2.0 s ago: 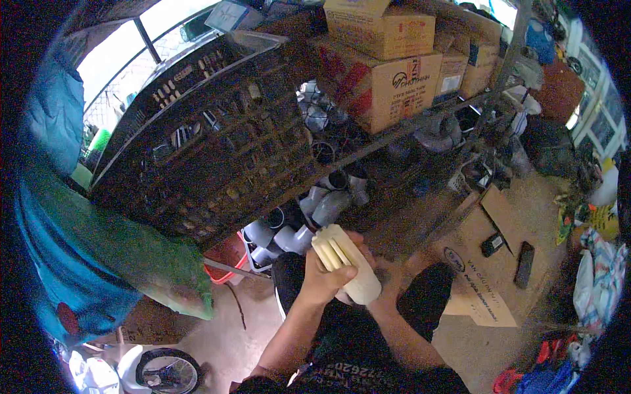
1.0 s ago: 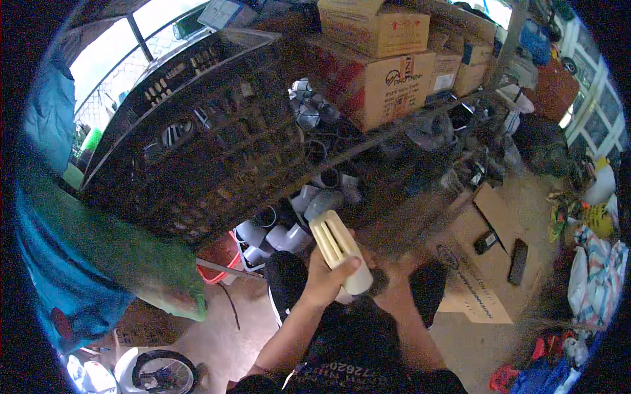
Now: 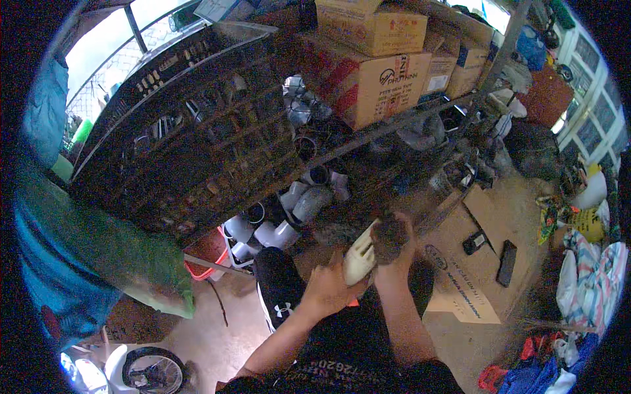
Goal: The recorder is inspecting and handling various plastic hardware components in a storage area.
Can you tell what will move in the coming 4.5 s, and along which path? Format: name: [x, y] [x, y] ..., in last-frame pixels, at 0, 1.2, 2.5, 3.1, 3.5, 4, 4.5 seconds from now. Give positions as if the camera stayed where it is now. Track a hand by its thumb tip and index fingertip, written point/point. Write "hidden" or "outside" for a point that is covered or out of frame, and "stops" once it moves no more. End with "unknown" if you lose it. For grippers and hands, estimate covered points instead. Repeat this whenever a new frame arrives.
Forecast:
cream slotted plastic foot valve: [361, 254] [354, 266] [352, 271] stops
left hand: [366, 281]/[345, 249] [353, 289]/[336, 259] [337, 275]/[323, 248] [350, 288]/[330, 252] [341, 271]/[332, 249] [346, 283]/[331, 254] [340, 280]/[332, 256]
right hand: [384, 228]/[393, 218] [393, 237]/[399, 229] [398, 238]/[395, 231] [386, 239]/[392, 232] [390, 240]/[393, 233] [383, 241]/[397, 233] [383, 240]/[397, 233]

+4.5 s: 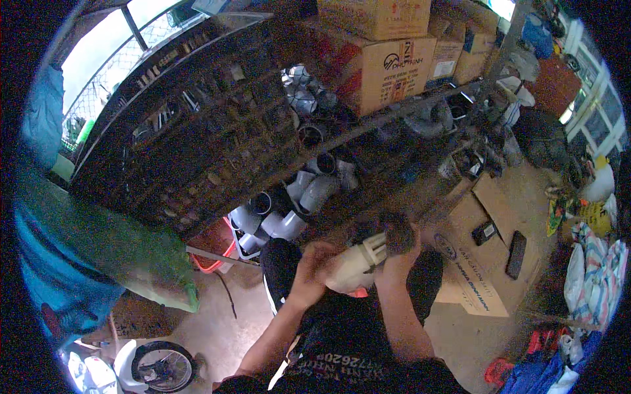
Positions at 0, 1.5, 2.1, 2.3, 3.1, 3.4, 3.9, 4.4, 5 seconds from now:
left hand: [345, 272]/[337, 248] [354, 281]/[344, 252] [350, 279]/[340, 253] [341, 272]/[339, 253] [347, 270]/[342, 253] [355, 276]/[344, 252] stops
right hand: [390, 230]/[404, 223] [394, 230]/[405, 223] [397, 230]/[403, 222] [398, 230]/[407, 222] [399, 229]/[406, 220] [402, 230]/[409, 222] [398, 230]/[408, 221] [400, 231]/[406, 222] [411, 228]/[407, 221]

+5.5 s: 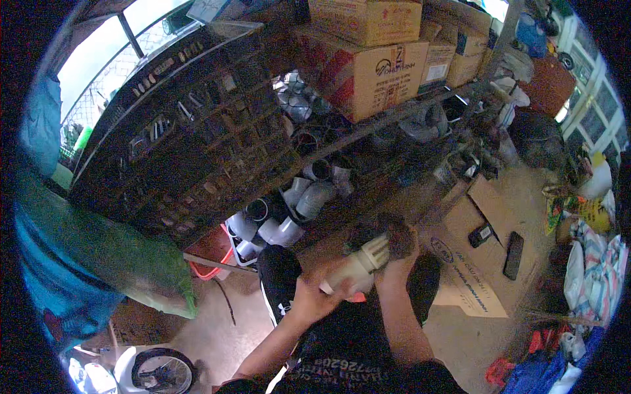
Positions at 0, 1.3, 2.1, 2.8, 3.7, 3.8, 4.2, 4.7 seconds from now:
cream slotted plastic foot valve: [358, 264] [356, 261] [360, 261] [306, 263] [328, 297] [321, 292] [326, 307] [332, 291]
dark cleaning rag: [397, 236] [397, 233] [403, 233] [375, 269] [350, 288] [349, 293] [357, 304] [383, 277]
left hand: [351, 286]/[349, 266] [349, 283]/[336, 256] [354, 283]/[339, 257] [299, 252]/[311, 248] [319, 284]/[322, 272] [319, 286]/[323, 273] [329, 297]/[335, 286] [327, 290]/[333, 271]
right hand: [395, 234]/[400, 225] [400, 234]/[402, 224] [399, 233]/[405, 224] [366, 257]/[366, 251] [338, 295]/[343, 273] [340, 302]/[343, 281] [351, 319]/[348, 303] [387, 258]/[374, 254]

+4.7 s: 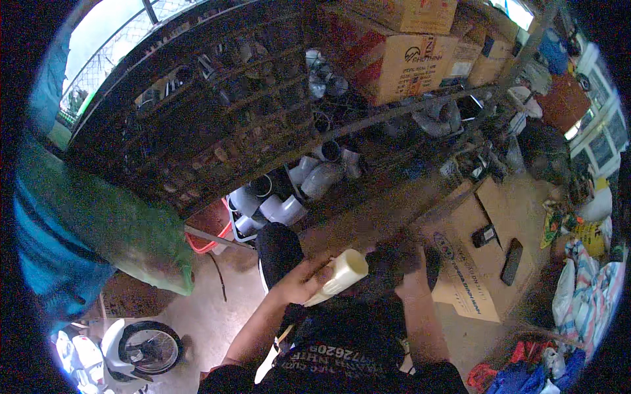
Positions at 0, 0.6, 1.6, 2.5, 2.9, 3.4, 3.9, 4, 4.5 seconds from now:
cream slotted plastic foot valve: [337, 276] [354, 290] [367, 260] [398, 253] [411, 253] [399, 256] [392, 264] [392, 261] [379, 261]
dark cleaning rag: [392, 266] [382, 264] [361, 286] [378, 291] [379, 289] hidden hidden hidden hidden
left hand: [333, 274]/[340, 255] [360, 285]/[360, 274] [370, 260]/[367, 215] [383, 244]/[380, 221] [387, 248]/[382, 228] [386, 252]/[385, 237] [380, 250]/[388, 237] [377, 247]/[383, 239] [363, 236]/[376, 232]
right hand: [399, 247]/[385, 241] [377, 280]/[373, 264] [378, 275]/[379, 265] [396, 270]/[387, 260] [399, 271]/[387, 259] [387, 278]/[383, 262] [388, 272]/[382, 259] [385, 274]/[379, 260] [381, 274]/[375, 260]

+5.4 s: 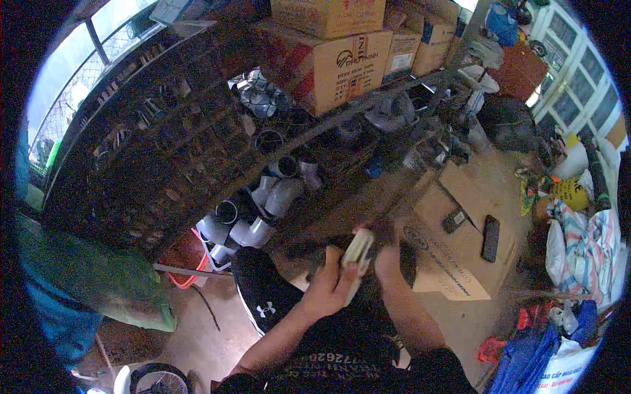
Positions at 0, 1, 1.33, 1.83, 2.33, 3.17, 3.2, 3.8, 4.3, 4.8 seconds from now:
cream slotted plastic foot valve: [356, 260] [340, 251] [334, 253] [340, 259] stops
dark cleaning rag: [373, 251] [379, 222] [378, 227] [385, 235] stops
left hand: [346, 265]/[342, 257] [330, 259]/[317, 238] [326, 257]/[317, 239] [329, 270]/[318, 249] [317, 257]/[323, 249] [338, 268]/[331, 255] [340, 269]/[328, 252] [323, 259]/[319, 250] [324, 264]/[321, 251] [325, 258]/[321, 244]
right hand: [366, 230]/[360, 225] [373, 217]/[377, 207] [368, 223]/[377, 213] [376, 227]/[386, 221] [374, 228]/[382, 221] [376, 228]/[385, 221] [377, 228]/[385, 220] [376, 228]/[382, 220] [375, 229]/[384, 223] [380, 226]/[386, 219]

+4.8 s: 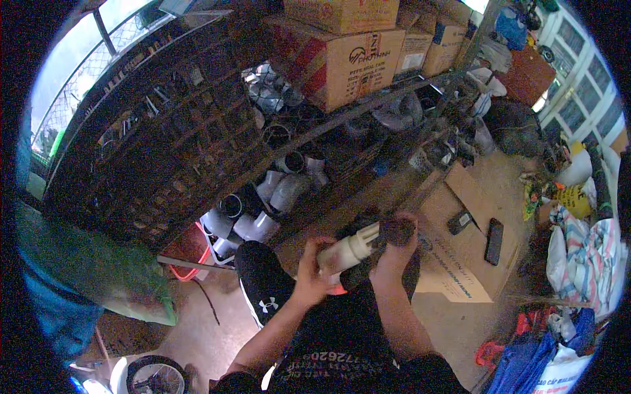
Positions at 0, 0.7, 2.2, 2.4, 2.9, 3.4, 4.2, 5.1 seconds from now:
cream slotted plastic foot valve: [348, 251] [365, 250] [308, 233] [306, 234] [312, 241] [321, 243] stops
dark cleaning rag: [396, 231] [406, 225] [342, 265] [336, 267] [361, 256] [352, 253] [364, 246] [350, 250]
left hand: [333, 254]/[330, 240] [330, 256]/[343, 249] [306, 239]/[301, 235] [304, 241]/[299, 235] [304, 244]/[304, 236] [318, 244]/[313, 235] [323, 250]/[316, 239] [324, 250]/[315, 235]
right hand: [390, 223]/[396, 216] [403, 223]/[404, 215] [336, 268]/[344, 242] [327, 275]/[338, 249] [342, 259]/[354, 242] [339, 255]/[341, 243] [364, 228]/[359, 225] [343, 245]/[340, 228]

